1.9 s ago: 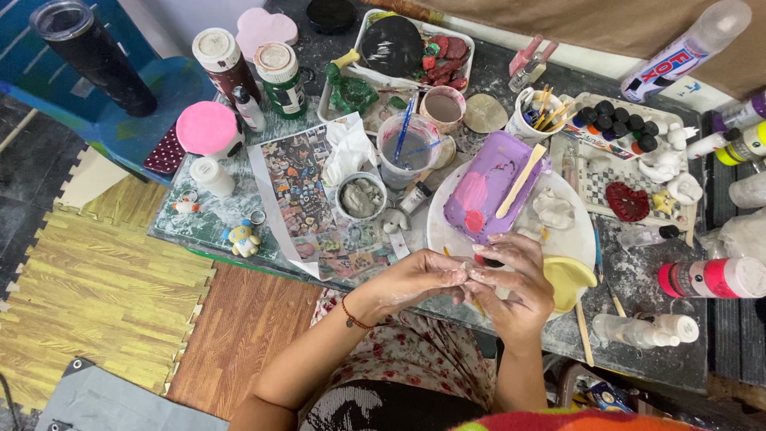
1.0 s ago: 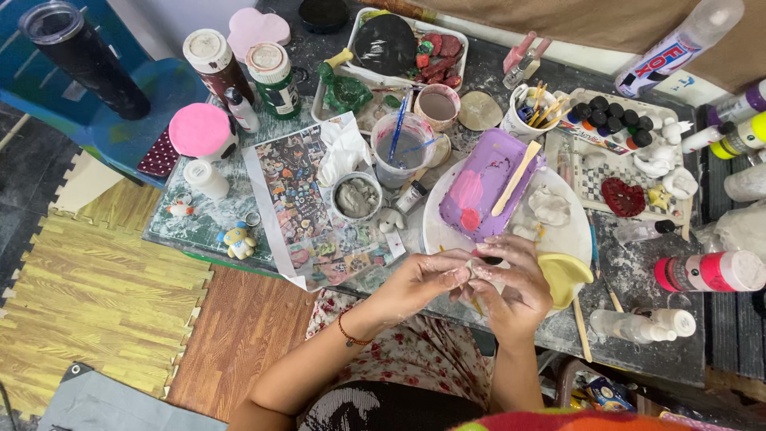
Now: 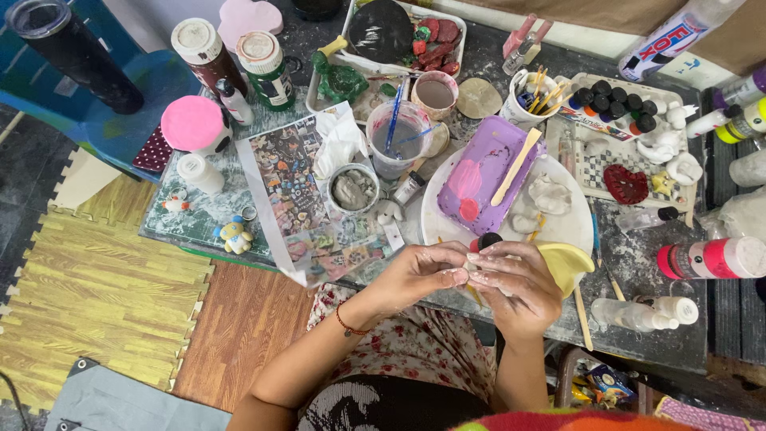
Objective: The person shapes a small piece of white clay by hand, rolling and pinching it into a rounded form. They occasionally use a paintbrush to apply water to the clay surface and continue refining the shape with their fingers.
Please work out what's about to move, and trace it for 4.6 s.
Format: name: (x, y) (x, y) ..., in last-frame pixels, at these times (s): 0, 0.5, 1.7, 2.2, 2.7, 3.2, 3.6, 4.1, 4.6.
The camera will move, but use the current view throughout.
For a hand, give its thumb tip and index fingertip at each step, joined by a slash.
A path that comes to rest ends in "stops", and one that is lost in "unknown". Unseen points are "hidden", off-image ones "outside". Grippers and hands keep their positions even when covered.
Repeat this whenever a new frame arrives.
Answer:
small white clay piece: (469, 266) (467, 267) (472, 254) (469, 253) (470, 261) (463, 257) stops
left hand: (460, 279)/(474, 272) (460, 279)/(465, 256) (459, 263)/(467, 250) (458, 262)/(466, 248) (457, 270)/(464, 255) (458, 269)/(468, 250) (460, 278)/(461, 255) (453, 258)/(464, 246) (453, 259)/(463, 247)
right hand: (465, 281)/(481, 272) (471, 281)/(484, 263) (484, 262)/(486, 254) (490, 253)/(491, 242) (484, 266)/(488, 258) (479, 273)/(491, 249) (469, 268)/(477, 259) (462, 264)/(469, 248) (461, 267)/(479, 249)

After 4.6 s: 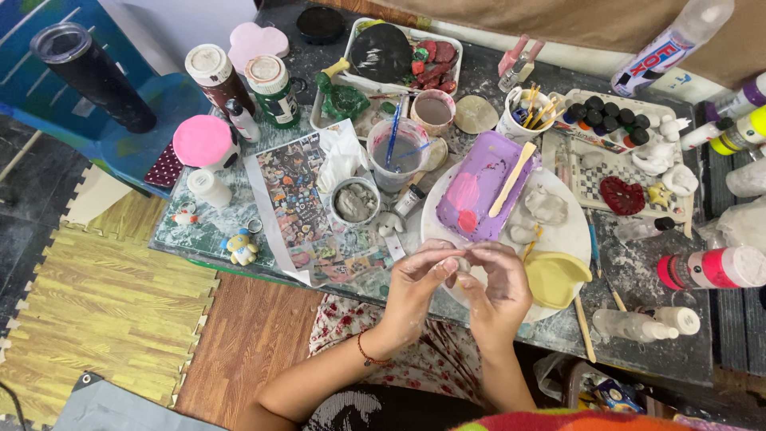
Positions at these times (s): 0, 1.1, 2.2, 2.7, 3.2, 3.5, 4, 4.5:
small white clay piece: (461, 265) (467, 270) (470, 293) (468, 304) (468, 305) (466, 303) (468, 295) (462, 281)
left hand: (453, 266)/(463, 255) (461, 283)/(459, 263) (462, 309)/(466, 286) (461, 321)/(463, 294) (459, 322)/(464, 294) (459, 323)/(461, 298) (461, 310)/(469, 283) (461, 298)/(463, 272)
right hand: (461, 274)/(478, 257) (474, 283)/(479, 269) (477, 313)/(477, 292) (472, 323)/(480, 299) (470, 322)/(485, 298) (471, 323)/(482, 297) (474, 309)/(481, 295) (474, 292)/(477, 275)

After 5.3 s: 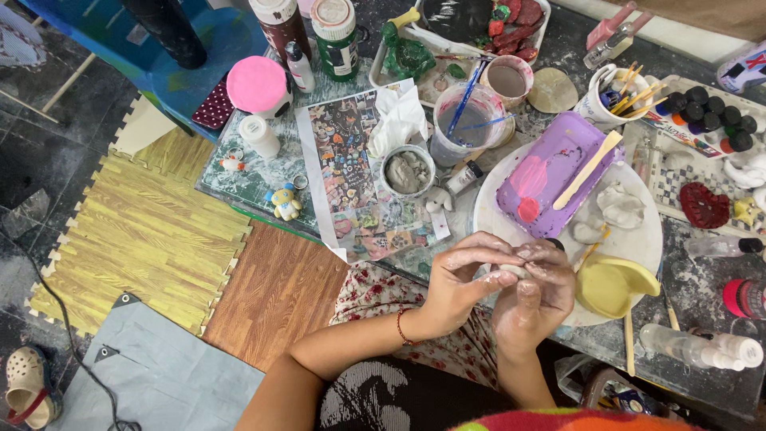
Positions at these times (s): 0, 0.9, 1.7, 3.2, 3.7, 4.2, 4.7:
small white clay piece: (513, 271) (512, 263) (492, 237) (453, 210) stops
blue paintbrush with orange bristles: hidden hidden hidden hidden (516, 82) (487, 113) (485, 115)
left hand: (511, 285)/(517, 265) (507, 275)/(521, 253) (485, 250)/(492, 231) (458, 222)/(461, 206) stops
right hand: (526, 288)/(533, 271) (525, 289)/(534, 267) (605, 276)/(618, 270) (471, 157)/(474, 125) (545, 62)/(549, 53) (512, 107)/(516, 94) (481, 147)/(471, 130)

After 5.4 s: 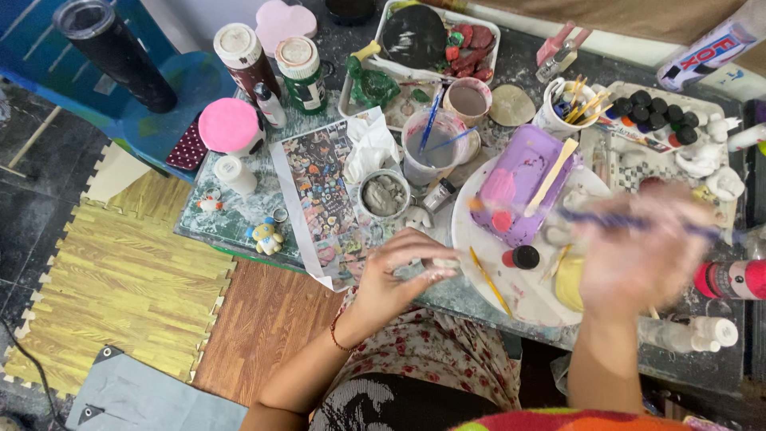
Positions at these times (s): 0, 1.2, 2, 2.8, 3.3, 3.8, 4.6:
small white clay piece: (445, 262) (486, 322) (482, 317) (483, 306) (484, 298) (481, 293) (461, 287)
blue paintbrush with orange bristles: (598, 219) (625, 383) (626, 367) (636, 368) (591, 381) (593, 382) (470, 161)
left hand: (449, 277)/(454, 254) (480, 338)/(495, 312) (477, 331)/(493, 308) (483, 322)/(489, 296) (481, 310)/(491, 287) (474, 307)/(485, 284) (465, 302)/(464, 275)
right hand: (629, 218)/(625, 213) (665, 404)/(706, 401) (704, 376)/(678, 361) (670, 374)/(705, 381) (639, 425)/(637, 383) (657, 424)/(681, 394) (475, 182)/(489, 162)

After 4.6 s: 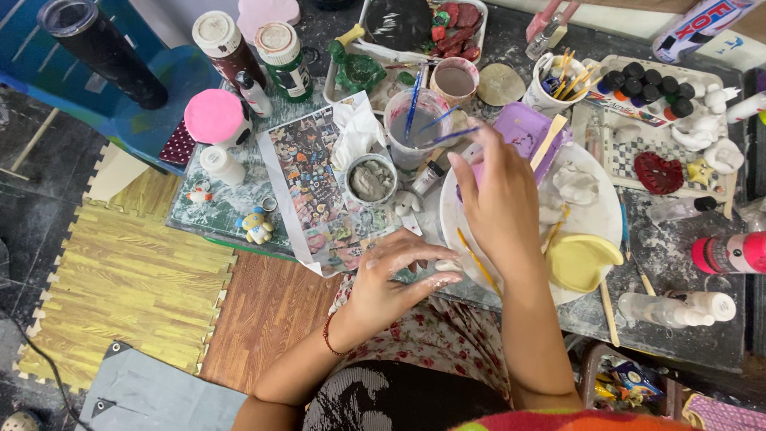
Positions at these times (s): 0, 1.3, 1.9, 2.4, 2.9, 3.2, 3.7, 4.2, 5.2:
small white clay piece: (446, 266) (461, 299) (490, 317) (487, 322) (482, 321) (478, 325) (477, 320) stops
small white clay piece: hidden (508, 272) (529, 289) (521, 287) (515, 287) (511, 288) (514, 286) stops
left hand: (451, 281)/(449, 254) (458, 311)/(462, 292) (468, 328)/(481, 290) (466, 333)/(469, 310) (464, 332)/(467, 310) (468, 340)/(478, 311) (456, 330)/(466, 306) (459, 324)/(463, 305) (471, 337)/(482, 303)
right hand: (457, 159)/(472, 137) (469, 309)/(480, 309) (488, 317)/(511, 326) (499, 334)/(509, 328) (491, 338)/(500, 324) (487, 341)/(495, 324) (479, 341)/(490, 317) (477, 334)/(495, 317) (478, 324)/(495, 331)

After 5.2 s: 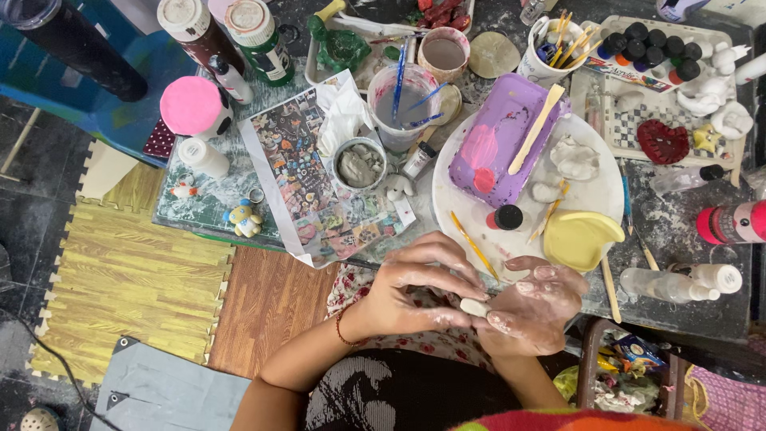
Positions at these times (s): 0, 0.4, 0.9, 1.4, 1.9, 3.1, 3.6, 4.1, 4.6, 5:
small white clay piece: (474, 308) (471, 312) (471, 320) (472, 282) (446, 251) (450, 270) (454, 265) stops
small white clay piece: (516, 274) (511, 273) hidden hidden hidden hidden hidden (482, 245) hidden hidden
left hand: (465, 330)/(476, 295) (463, 330)/(471, 302) (453, 338)/(464, 308) (464, 301)/(468, 267) (441, 261)/(441, 212) (443, 275)/(447, 210) (444, 274)/(444, 204) (443, 274)/(424, 198) (442, 273)/(414, 199) (443, 274)/(412, 202)
right hand: (473, 315)/(491, 322) (471, 331)/(497, 310) (473, 331)/(483, 303) (487, 288)/(489, 270) (448, 264)/(448, 237) (463, 278)/(468, 266) (469, 271)/(471, 260) stops

